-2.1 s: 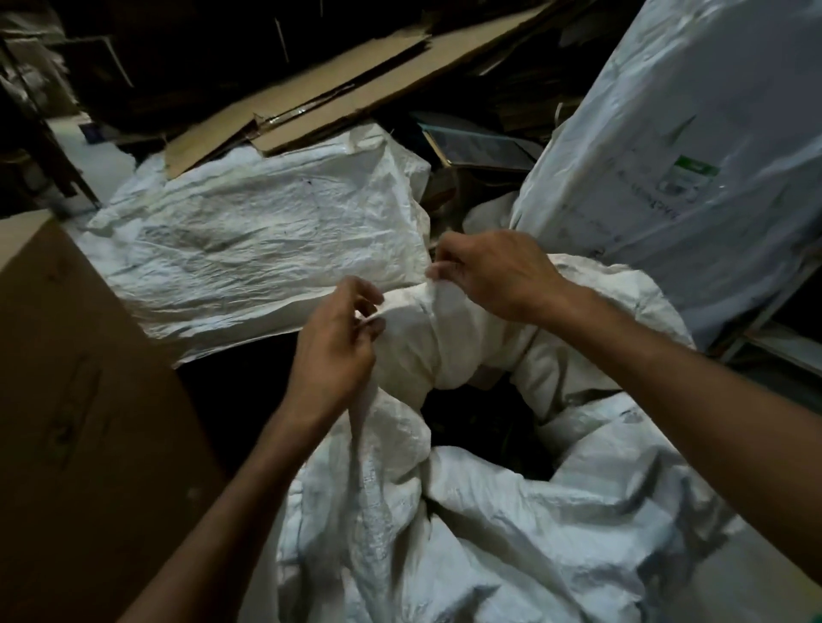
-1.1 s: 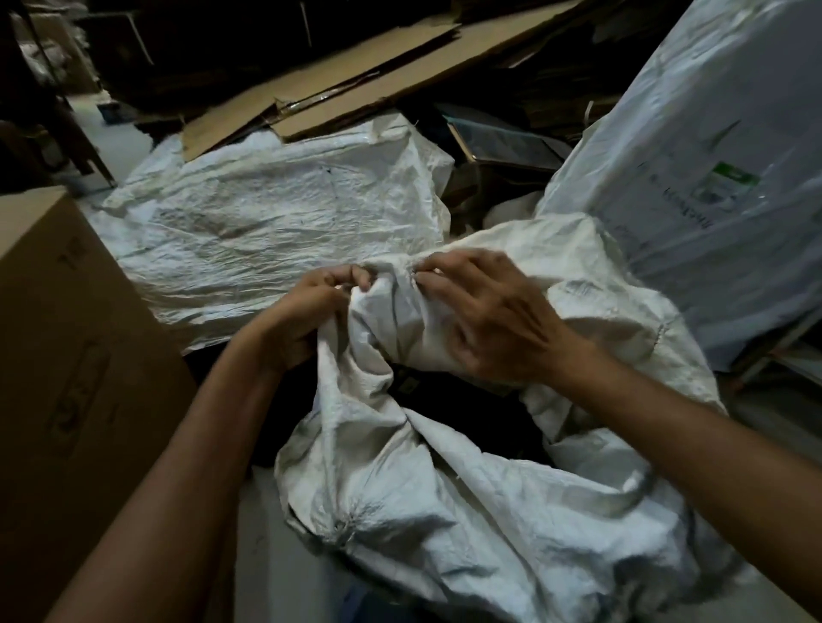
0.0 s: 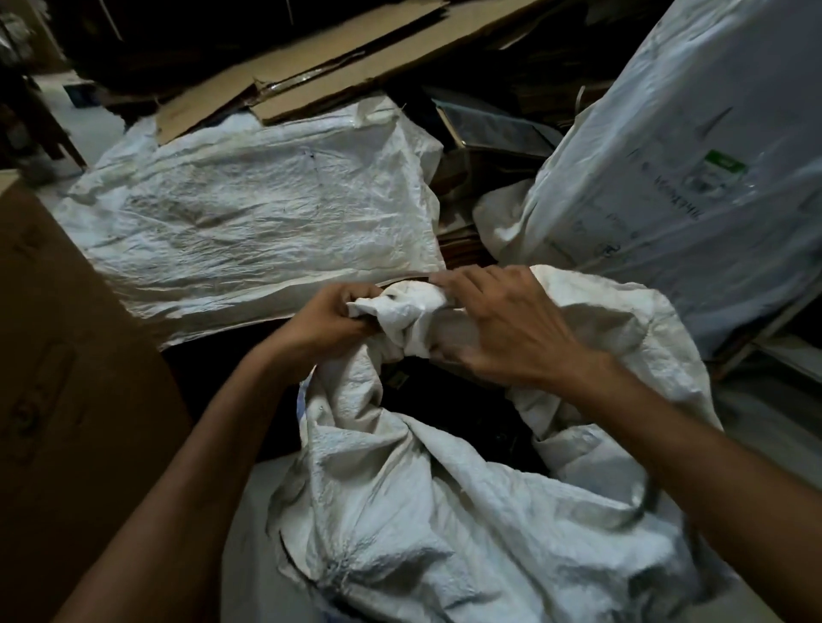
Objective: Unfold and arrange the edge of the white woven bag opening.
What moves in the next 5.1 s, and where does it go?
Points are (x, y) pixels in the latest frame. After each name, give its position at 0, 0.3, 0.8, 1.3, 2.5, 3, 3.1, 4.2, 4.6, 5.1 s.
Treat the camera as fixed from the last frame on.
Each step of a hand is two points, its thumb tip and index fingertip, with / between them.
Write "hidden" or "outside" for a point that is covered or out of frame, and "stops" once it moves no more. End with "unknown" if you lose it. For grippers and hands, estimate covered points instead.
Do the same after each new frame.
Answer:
white woven bag: (488, 469) (485, 469) (498, 471) (489, 454) (499, 456) (514, 462) (512, 467) (519, 446) (493, 455) (502, 497)
left hand: (393, 327)/(393, 318) (380, 331)/(385, 318) (436, 334)/(424, 279) (408, 310)/(405, 285) (383, 350)/(402, 306) (398, 378)/(386, 310) (378, 379)/(386, 323) (373, 386)/(380, 354) (368, 380)/(357, 342) (376, 413)/(366, 421)
right hand: (438, 355)/(436, 284) (435, 300)/(446, 301) (454, 276)/(456, 293) (473, 319)/(444, 282) (485, 308)/(454, 295) (502, 291)/(472, 266) (489, 304)/(474, 264) (439, 392)/(425, 375) (495, 432)/(468, 402) (464, 520)/(460, 481)

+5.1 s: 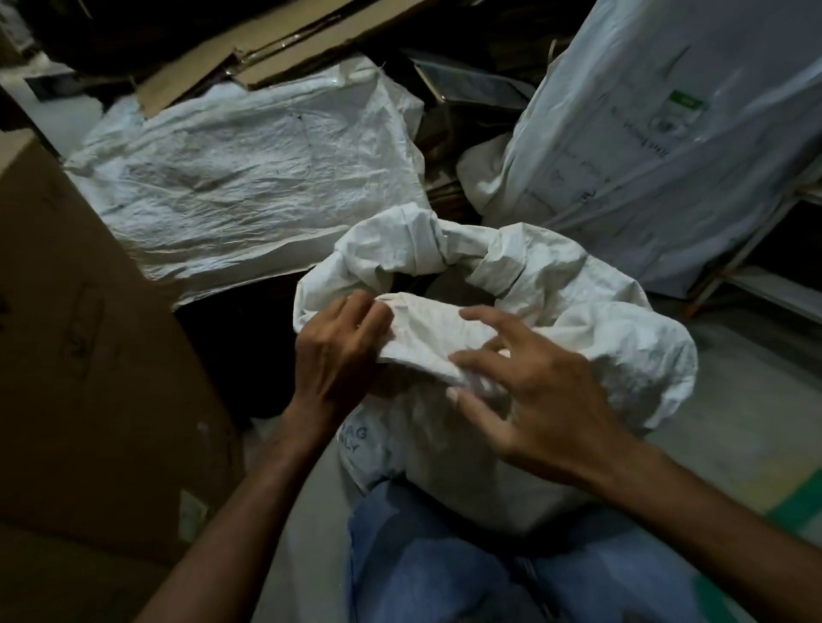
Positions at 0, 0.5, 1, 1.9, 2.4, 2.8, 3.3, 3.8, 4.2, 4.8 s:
white woven bag: (495, 366) (505, 379) (491, 387) (507, 394) (505, 395) (510, 391) (523, 385) (511, 387) (519, 383) (514, 359)
left hand: (384, 315)/(376, 323) (443, 395)/(441, 321) (410, 366)/(436, 342) (459, 390)/(475, 368) (518, 439)/(495, 372) (475, 409)/(482, 395) (527, 436)/(502, 385) (506, 437)/(517, 413) (511, 337)/(551, 283) (530, 201)/(538, 191)
right hand: (464, 380)/(459, 354) (508, 359)/(494, 367) (533, 407)/(495, 351) (544, 421)/(525, 336) (558, 392)/(542, 388) (556, 435)/(537, 402) (584, 395)/(568, 394) (572, 383)/(628, 361) (615, 394)/(611, 344) (609, 312)/(631, 248)

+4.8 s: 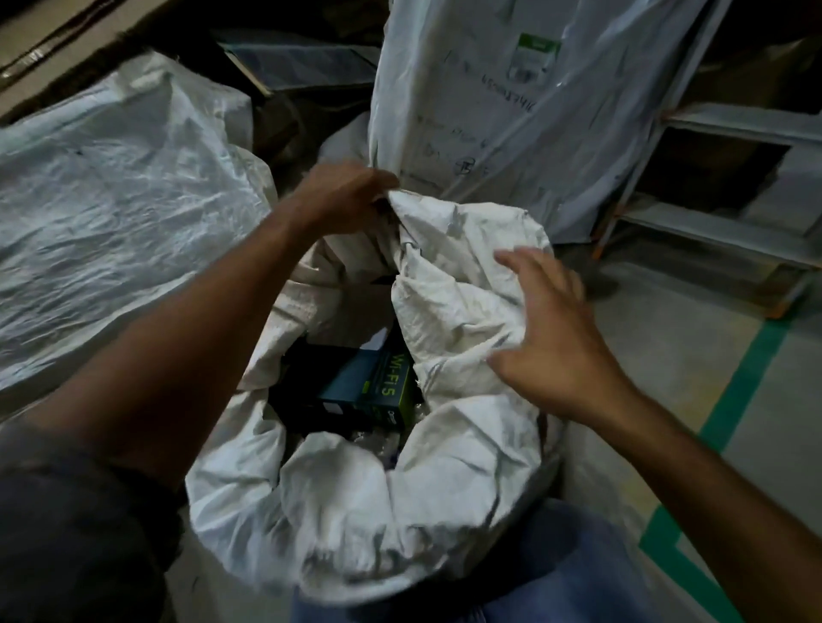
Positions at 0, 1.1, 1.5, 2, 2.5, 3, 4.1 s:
white woven bag: (405, 411) (388, 307) (425, 378) (410, 388) (384, 418) (377, 441) (377, 444)
left hand: (387, 207)/(395, 191) (506, 218)/(430, 183) (487, 238)/(428, 213) (523, 199)/(475, 191) (444, 408)/(445, 397) (467, 464)/(446, 441) (485, 487)/(461, 474)
right hand: (484, 350)/(495, 260) (455, 168)/(436, 177) (483, 255)/(472, 261) (476, 310)/(497, 272) (489, 361)/(479, 293) (485, 368)/(463, 368) (497, 418)/(483, 414)

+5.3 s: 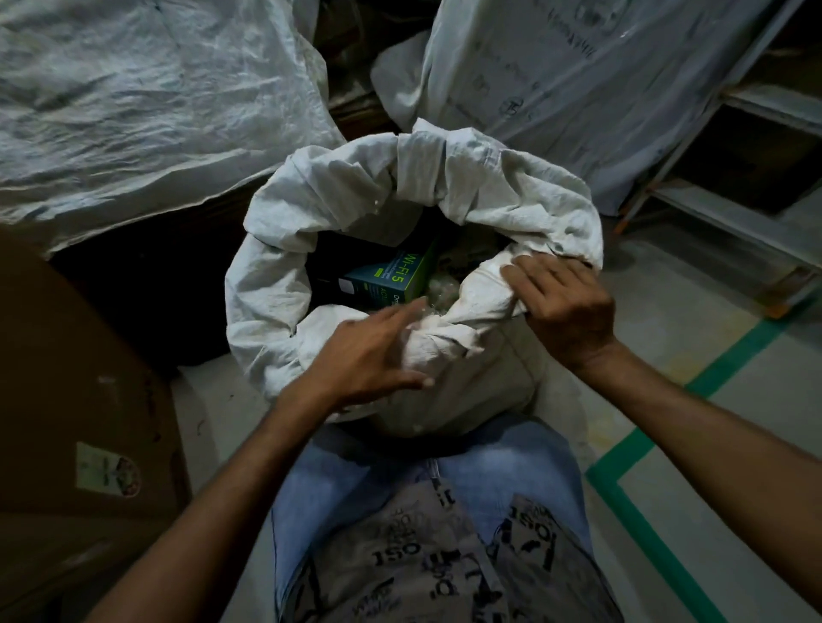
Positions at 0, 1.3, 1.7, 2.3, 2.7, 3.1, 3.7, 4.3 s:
white woven bag: (417, 302) (407, 308) (402, 306) (396, 299) (387, 301) (363, 272) (361, 279) (380, 257)
left hand: (424, 372)/(421, 300) (279, 350)/(286, 344) (258, 325)/(258, 318) (233, 279)/(229, 258) (195, 238)/(237, 221) (190, 220)/(200, 206) (219, 191)/(228, 178) (270, 113)/(266, 133)
right hand: (520, 275)/(509, 266) (351, 389)/(380, 344) (383, 362)/(375, 369) (304, 362)/(338, 353) (262, 196)/(225, 172) (235, 177)/(227, 162) (284, 157)/(286, 147) (305, 112)/(309, 90)

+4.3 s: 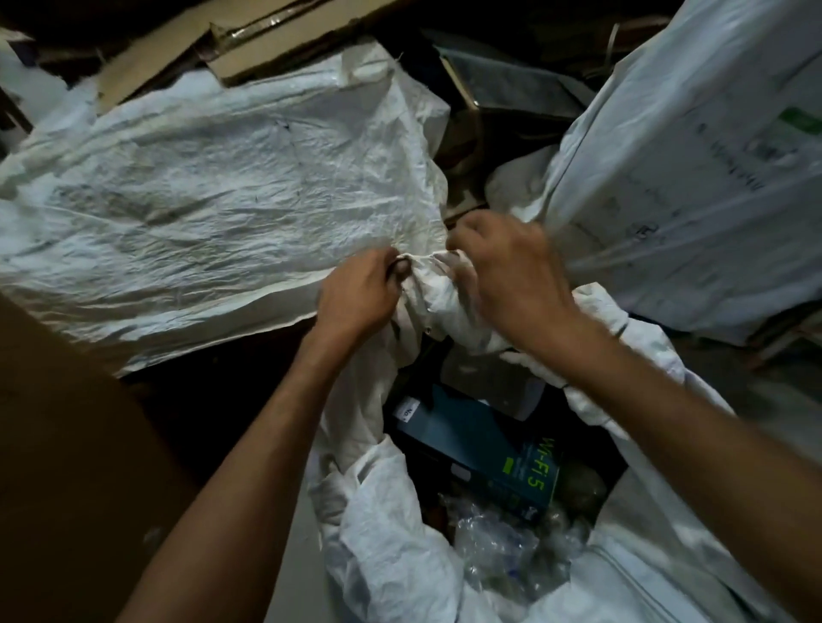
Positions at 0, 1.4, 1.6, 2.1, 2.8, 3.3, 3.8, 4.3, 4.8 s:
white woven bag: (527, 469) (574, 462) (566, 458) (555, 437) (540, 450) (535, 459) (524, 439) (550, 488) (551, 512)
left hand: (399, 260)/(390, 279) (558, 321)/(599, 242) (577, 276)/(591, 255) (585, 273)/(591, 237) (600, 292)/(614, 278) (646, 343)/(685, 336) (637, 305)/(663, 289) (781, 615)/(712, 502) (654, 584)/(684, 562)
right hand: (448, 272)/(455, 245) (590, 290)/(587, 285) (621, 288)/(627, 272) (652, 306)/(638, 273) (692, 380)/(690, 352) (732, 371)/(759, 376) (735, 459)/(726, 389) (728, 470)/(728, 407) (739, 563)/(684, 518)

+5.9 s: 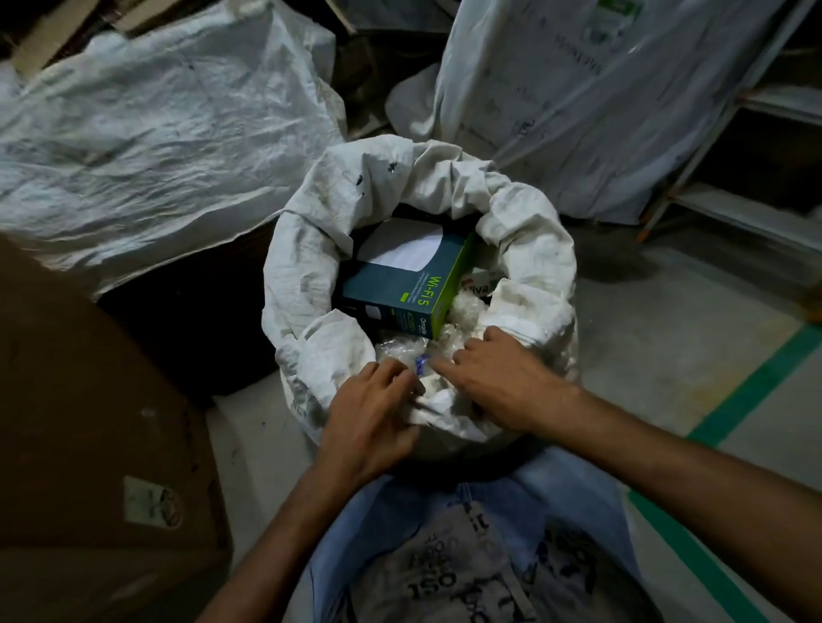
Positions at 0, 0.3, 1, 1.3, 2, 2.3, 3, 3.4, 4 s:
white woven bag: (421, 308) (420, 311) (401, 307) (408, 307) (406, 316) (406, 311) (404, 298) (410, 283) (438, 268)
left hand: (415, 416)/(418, 397) (359, 349)/(301, 302) (245, 333)/(240, 325) (293, 301)/(260, 283) (247, 277)/(263, 277) (239, 251)/(272, 266) (286, 184)/(283, 204) (300, 174)/(303, 186) (370, 169)/(385, 133)
right hand: (476, 390)/(445, 365) (479, 401)/(468, 404) (317, 393)/(298, 372) (312, 400)/(296, 391) (298, 260)/(250, 229) (294, 245)/(284, 226) (321, 181)/(332, 180) (329, 164)/(342, 133) (408, 129)/(421, 120)

